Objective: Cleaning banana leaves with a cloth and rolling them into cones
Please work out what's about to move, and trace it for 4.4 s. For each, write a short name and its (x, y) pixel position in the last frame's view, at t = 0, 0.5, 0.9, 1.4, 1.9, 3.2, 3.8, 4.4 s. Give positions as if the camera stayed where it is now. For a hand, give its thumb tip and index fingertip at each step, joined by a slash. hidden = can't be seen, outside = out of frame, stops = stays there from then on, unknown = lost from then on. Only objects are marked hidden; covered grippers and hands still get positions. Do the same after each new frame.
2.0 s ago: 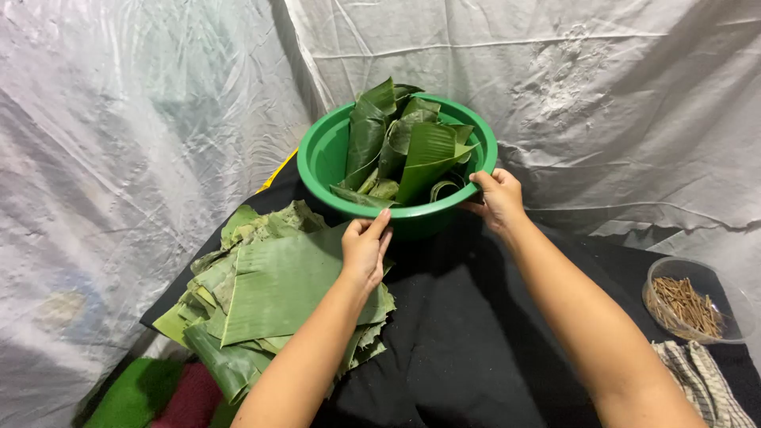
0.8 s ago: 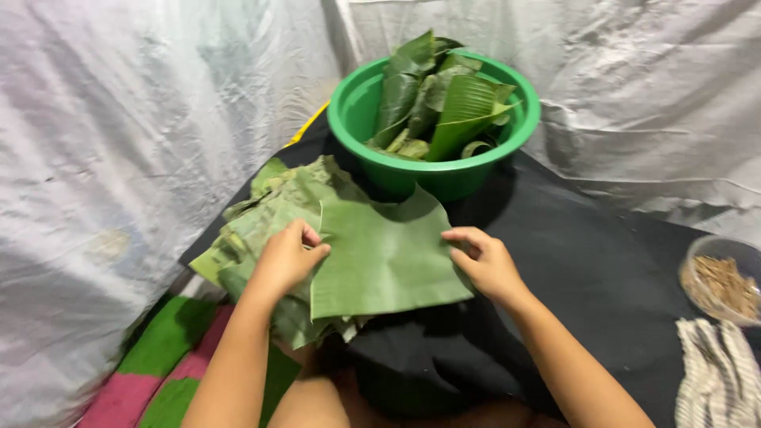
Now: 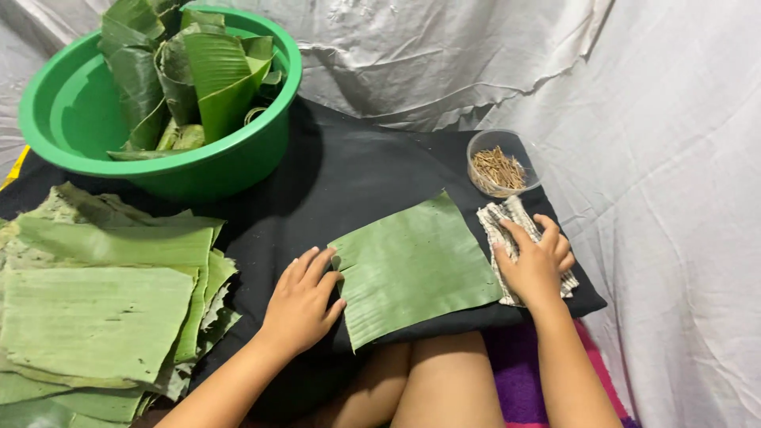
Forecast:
cut banana leaf piece: (413, 269) (406, 273) (427, 258) (412, 272) (423, 260) (410, 270) (422, 263) (417, 269)
checkered cloth: (523, 250) (458, 249) (384, 270) (474, 240) (392, 293) (497, 290) (419, 327) (528, 305)
left hand: (341, 302)/(337, 280) (346, 306)/(338, 276) (349, 305)/(340, 273) (351, 313)/(339, 272) (351, 318)/(336, 279) (355, 325)/(338, 277) (346, 323)/(334, 274) (356, 324)/(341, 277)
right hand: (500, 247)/(505, 226) (452, 244)/(435, 220) (361, 275)/(349, 242) (464, 220)/(450, 204) (358, 289)/(357, 275) (445, 281)/(445, 268) (349, 312)/(344, 286) (492, 281)/(482, 259)

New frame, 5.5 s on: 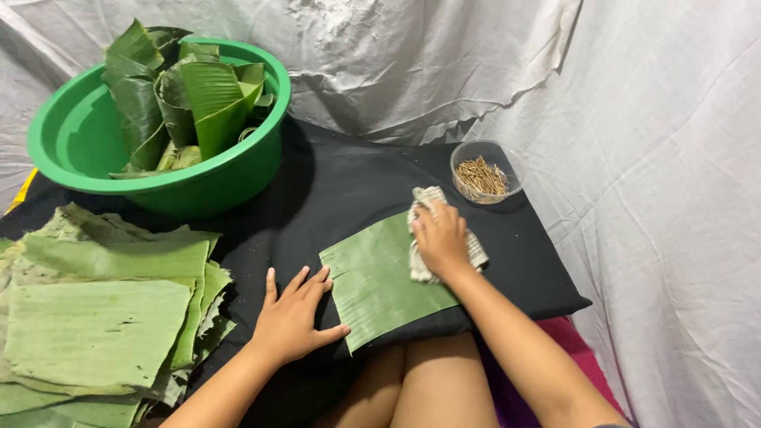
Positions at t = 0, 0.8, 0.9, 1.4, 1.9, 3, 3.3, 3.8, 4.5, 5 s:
cut banana leaf piece: (395, 276) (395, 276) (393, 277) (397, 279) (402, 275) (395, 265) (400, 271) (423, 261) (446, 251) (488, 244)
checkered cloth: (442, 238) (436, 236) (431, 241) (406, 264) (394, 265) (396, 298) (351, 323) (360, 292) (391, 263) (438, 249)
left hand: (346, 331)/(327, 286) (346, 330)/(327, 286) (346, 332)/(326, 286) (407, 284)/(400, 245) (405, 271)/(393, 243) (402, 303)/(397, 294) (354, 326)/(348, 319) (348, 291)/(335, 241) (363, 296)/(364, 281) (379, 303)/(380, 272)
right hand: (416, 223)/(417, 208) (410, 221)/(412, 207) (410, 220)/(411, 207) (428, 230)/(417, 228) (431, 228)/(422, 226) (432, 225)/(423, 229) (429, 228)/(421, 231) (353, 271)/(359, 240) (380, 257)/(366, 240) (421, 248)/(413, 225)

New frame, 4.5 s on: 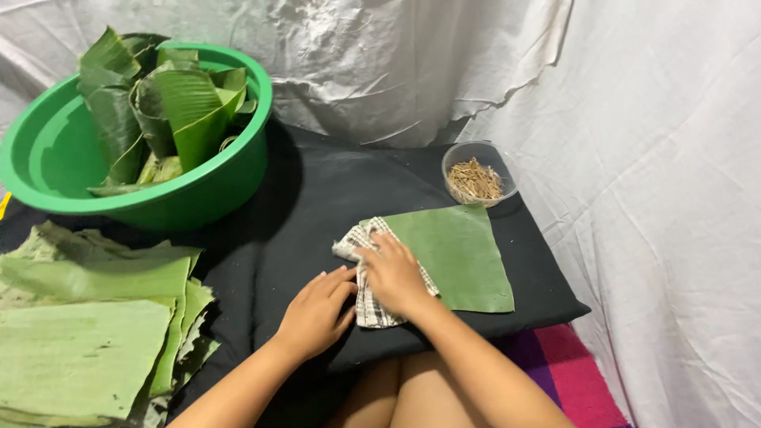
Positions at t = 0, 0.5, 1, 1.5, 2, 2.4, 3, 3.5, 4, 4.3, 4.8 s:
cut banana leaf piece: (438, 259) (481, 251) (458, 264) (465, 261) (410, 267) (409, 270) (368, 249) (368, 217) (390, 263) (390, 270) (385, 271)
checkered cloth: (380, 273) (430, 258) (394, 273) (462, 270) (436, 270) (394, 276) (522, 247) (522, 249) (522, 249) (522, 249) (505, 242)
left hand: (352, 309)/(353, 293) (368, 316)/(369, 283) (372, 320)/(376, 282) (405, 303)/(386, 274) (350, 296)/(342, 302) (341, 294)/(342, 301) (309, 290)/(313, 281) (317, 273)/(325, 263) (295, 269)/(309, 261) (314, 292)/(321, 287) (342, 323)/(315, 280)
right hand: (369, 267)/(355, 249) (413, 256)/(403, 232) (399, 261)/(374, 244) (433, 289)/(434, 251) (436, 266)/(416, 247) (380, 280)/(366, 251) (476, 246)/(470, 230) (444, 236)/(450, 181) (439, 217)/(437, 210) (474, 220)/(456, 206) (508, 239)/(496, 227)

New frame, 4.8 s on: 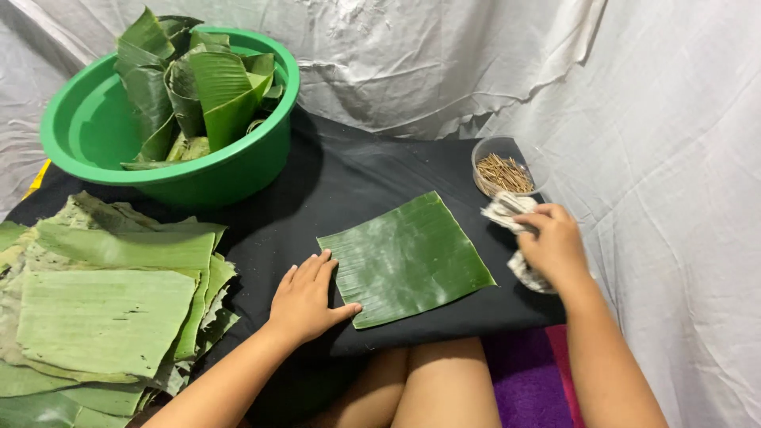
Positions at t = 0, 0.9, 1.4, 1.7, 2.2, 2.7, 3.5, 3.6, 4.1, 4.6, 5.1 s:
checkered cloth: (526, 238) (445, 226) (364, 272) (412, 258) (370, 270) (434, 268) (389, 239) (417, 224) (359, 274) (463, 257) (405, 258)
left hand: (359, 308)/(335, 265) (357, 311)/(333, 266) (352, 307)/(334, 273) (356, 309)/(335, 270) (355, 319)/(333, 272) (359, 317)/(333, 268) (357, 318)/(331, 266) (357, 317)/(331, 266) (348, 316)/(332, 267) (355, 313)/(332, 269) (437, 281)/(412, 239)
right hand: (528, 235)/(516, 222) (431, 226)/(417, 204) (344, 279)/(334, 254) (397, 266)/(383, 239) (362, 270)/(351, 241) (413, 281)/(404, 244) (366, 247)/(361, 219) (400, 220)/(391, 200) (342, 273)/(334, 247) (448, 255)/(434, 237) (437, 214)/(428, 206)

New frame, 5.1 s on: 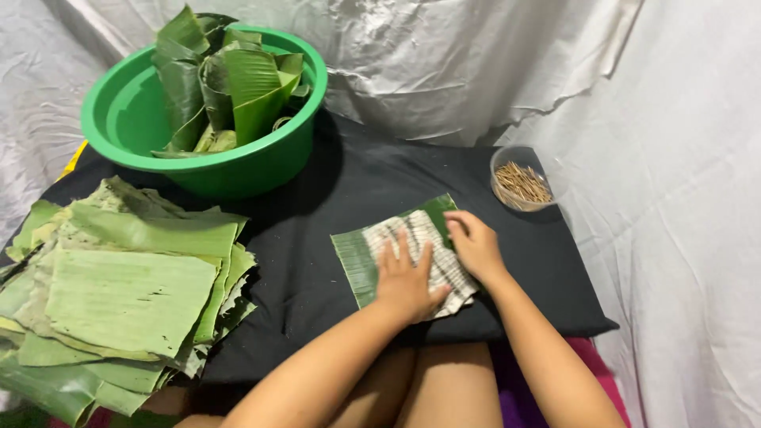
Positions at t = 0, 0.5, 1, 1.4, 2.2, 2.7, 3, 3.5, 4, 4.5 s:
cut banana leaf piece: (407, 256) (404, 259) (407, 258) (405, 261) (432, 252) (413, 258) (417, 257) (415, 255) (413, 251) (454, 242)
checkered cloth: (419, 264) (406, 243) (415, 247) (424, 270) (395, 282) (491, 261) (414, 251) (512, 253) (547, 273) (547, 273)
left hand: (449, 289)/(425, 245) (420, 240)/(412, 218) (416, 236)/(411, 220) (440, 267)/(429, 247) (351, 252)/(346, 231) (376, 260)/(364, 235) (380, 266)/(371, 245) (385, 265)/(375, 242) (416, 316)/(418, 283) (404, 245)/(397, 236)
right hand: (452, 222)/(444, 214) (463, 228)/(450, 226) (472, 224)/(457, 224) (468, 228)/(456, 224) (364, 286)/(363, 248) (460, 248)/(449, 232) (378, 249)/(368, 228) (491, 250)/(470, 226) (498, 279)/(489, 265) (494, 233)/(492, 220)

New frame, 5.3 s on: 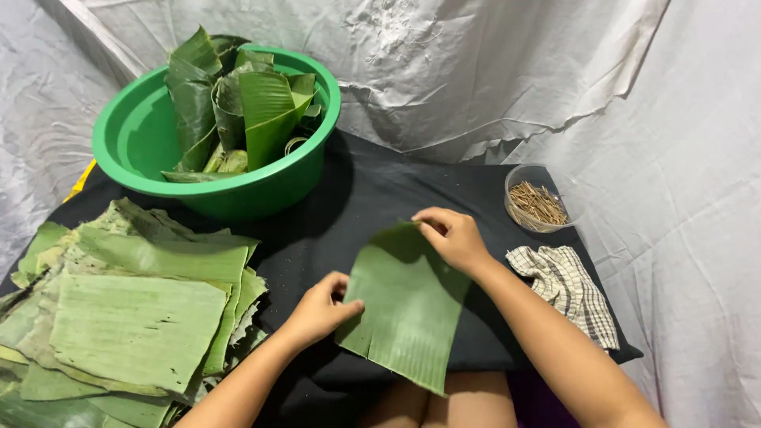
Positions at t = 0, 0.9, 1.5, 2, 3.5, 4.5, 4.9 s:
cut banana leaf piece: (404, 303) (383, 299) (369, 247) (371, 265) (379, 272) (372, 265) (372, 259)
left hand: (363, 307)/(356, 289) (352, 295)/(349, 259) (346, 272)/(329, 254) (356, 316)/(372, 278) (360, 303)/(365, 279) (357, 297)/(355, 277) (352, 291)/(353, 274)
right hand: (421, 228)/(413, 221) (392, 263)/(395, 230) (373, 307)/(364, 294) (409, 286)/(409, 264) (457, 294)/(433, 300) (410, 303)/(390, 261) (427, 278)/(399, 242)

